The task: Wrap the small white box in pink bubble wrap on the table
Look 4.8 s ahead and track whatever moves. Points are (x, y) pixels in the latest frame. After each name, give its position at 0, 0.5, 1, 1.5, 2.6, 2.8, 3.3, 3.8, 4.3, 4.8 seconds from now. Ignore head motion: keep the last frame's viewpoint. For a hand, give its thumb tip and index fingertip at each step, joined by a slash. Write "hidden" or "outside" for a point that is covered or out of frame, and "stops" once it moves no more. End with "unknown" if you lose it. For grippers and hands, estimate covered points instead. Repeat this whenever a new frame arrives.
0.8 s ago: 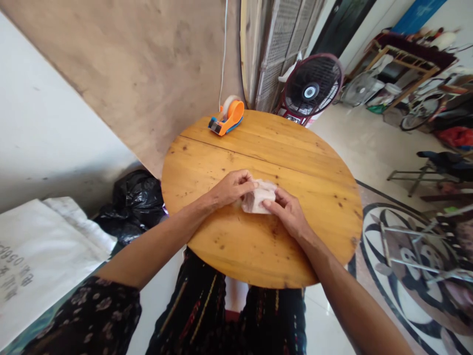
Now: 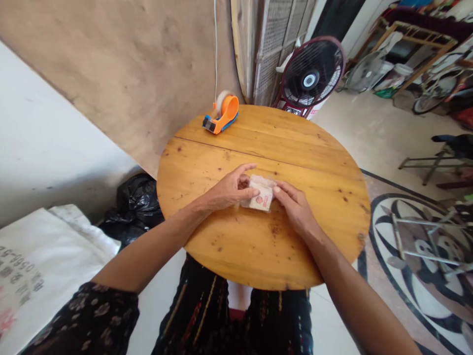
left hand: (260, 193)/(257, 167) (260, 196)/(262, 189) (261, 199)/(264, 196) (261, 192)/(263, 181) (263, 189)/(262, 168) (263, 189)/(263, 170) (261, 188)/(263, 171) (259, 185)/(264, 175) (258, 183)/(260, 175) (262, 199)/(268, 190)
right hand: (274, 187)/(265, 186) (270, 186)/(268, 191) (262, 184)/(265, 192) (264, 197)/(265, 173) (265, 191)/(266, 171) (265, 190)/(263, 176) (266, 188)/(259, 186) (263, 198)/(260, 194) (290, 177)/(288, 172) (265, 207)/(263, 180)

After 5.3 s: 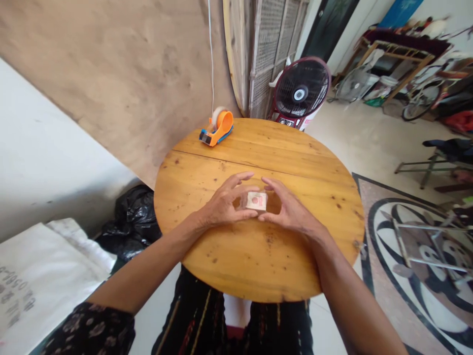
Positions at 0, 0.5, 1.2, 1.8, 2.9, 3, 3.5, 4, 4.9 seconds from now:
left hand: (255, 212)/(260, 192) (254, 213)/(259, 197) (253, 214)/(253, 179) (249, 220)/(254, 182) (250, 216)/(261, 189) (252, 223)/(258, 181) (253, 218)/(255, 186) (253, 217)/(258, 184) (252, 216)/(258, 180)

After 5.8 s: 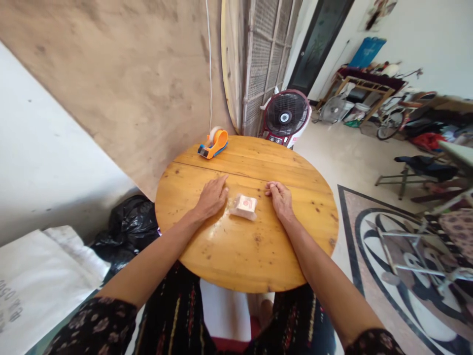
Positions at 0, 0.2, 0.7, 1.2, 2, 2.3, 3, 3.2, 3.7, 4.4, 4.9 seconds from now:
pink bubble wrap sheet: (244, 208) (244, 208) (244, 208) (244, 208) (244, 209) (244, 209) (246, 209) (246, 208) (245, 208) (248, 206) (253, 205)
left hand: (226, 189)/(227, 177) (226, 191)/(228, 178) (226, 192)/(230, 184) (225, 193)/(231, 187) (241, 200)/(244, 196) (242, 202)/(245, 197) (242, 208)/(245, 198) (242, 207)/(245, 197) (241, 207)/(245, 195) (245, 210)/(248, 189) (246, 219)/(250, 188)
right hand: (272, 183)/(268, 186) (271, 184)/(268, 187) (272, 184)/(268, 187) (272, 185)/(269, 187) (249, 203)/(249, 197) (248, 201)/(247, 198) (251, 197)/(248, 198) (255, 193)/(251, 196) (248, 199)/(246, 199) (258, 189)/(256, 192) (271, 180)/(268, 183)

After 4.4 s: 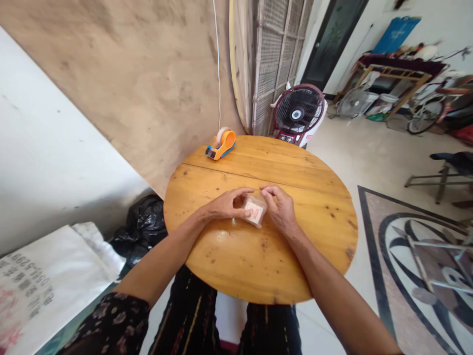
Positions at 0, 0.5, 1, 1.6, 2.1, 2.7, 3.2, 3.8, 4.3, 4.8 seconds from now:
pink bubble wrap sheet: (253, 210) (259, 209) (260, 210) (261, 208) (259, 205) (258, 204) (259, 207) (267, 204) (266, 211) (269, 210)
left hand: (250, 214)/(254, 192) (251, 224)/(257, 191) (250, 199)/(255, 194) (248, 197)/(257, 204) (248, 196)/(257, 200) (250, 198)/(254, 196) (248, 200)/(258, 194) (241, 186)/(240, 191) (249, 212)/(236, 211) (252, 222)/(256, 201)
right hand: (264, 192)/(262, 195) (278, 183)/(275, 186) (283, 181)/(279, 187) (277, 176)/(276, 182) (275, 161)/(274, 168) (291, 193)/(289, 197) (261, 198)/(265, 192) (289, 197)/(288, 200) (292, 198)/(293, 190) (290, 198)/(291, 188)

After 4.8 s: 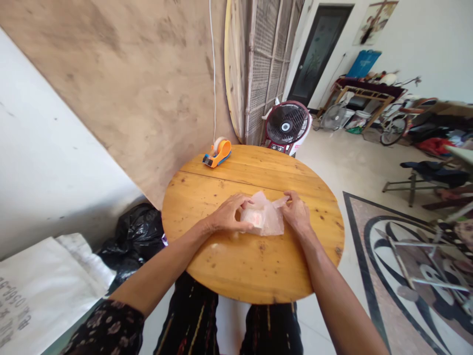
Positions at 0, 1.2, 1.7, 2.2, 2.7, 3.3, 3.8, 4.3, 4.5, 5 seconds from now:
pink bubble wrap sheet: (265, 214) (256, 213) (257, 211) (255, 218) (253, 222) (257, 222) (251, 227) stops
left hand: (250, 225)/(253, 205) (227, 200)/(225, 203) (228, 197)/(227, 201) (229, 199)/(232, 198) (229, 198)/(236, 195) (235, 201)/(239, 200) (242, 207)/(248, 207) (239, 212)/(249, 204) (238, 219)/(248, 204) (244, 235)/(248, 202)
right hand: (283, 202)/(284, 193) (285, 196)/(283, 201) (285, 201)/(284, 205) (285, 203)/(283, 203) (280, 202)/(275, 197) (275, 200)/(274, 194) (274, 200)/(273, 193) (274, 199)/(274, 192) stops

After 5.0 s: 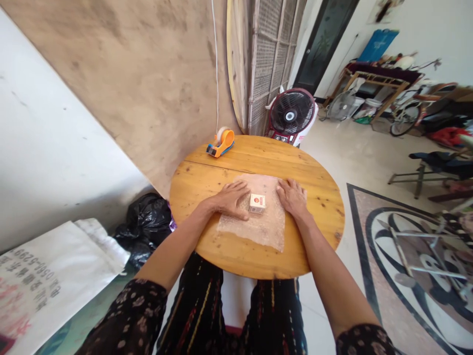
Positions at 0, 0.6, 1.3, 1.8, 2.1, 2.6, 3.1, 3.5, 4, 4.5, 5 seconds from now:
small white box: (257, 203) (257, 203) (260, 203) (314, 204) stops
pink bubble wrap sheet: (254, 212) (254, 212) (254, 212) (254, 212) (254, 212) (249, 204) (252, 215) (252, 213) (257, 214) (253, 210) (253, 210)
left hand: (247, 221)/(251, 190) (246, 221)/(251, 191) (247, 222)/(253, 192) (245, 222)/(250, 190) (244, 221)/(251, 192) (246, 222)/(250, 194) (245, 219)/(248, 191) (244, 204)/(246, 189) (258, 218)/(268, 206) (248, 199)/(247, 191) (243, 204)/(251, 188)
right hand: (279, 187)/(279, 181) (277, 206)/(269, 202) (257, 208)/(256, 196) (310, 206)/(317, 195) (286, 226)/(278, 220) (251, 212)/(248, 202) (264, 208)/(266, 191) (265, 209)/(269, 189) (265, 209)/(270, 190) (265, 209)/(271, 189) (271, 195)/(271, 188)

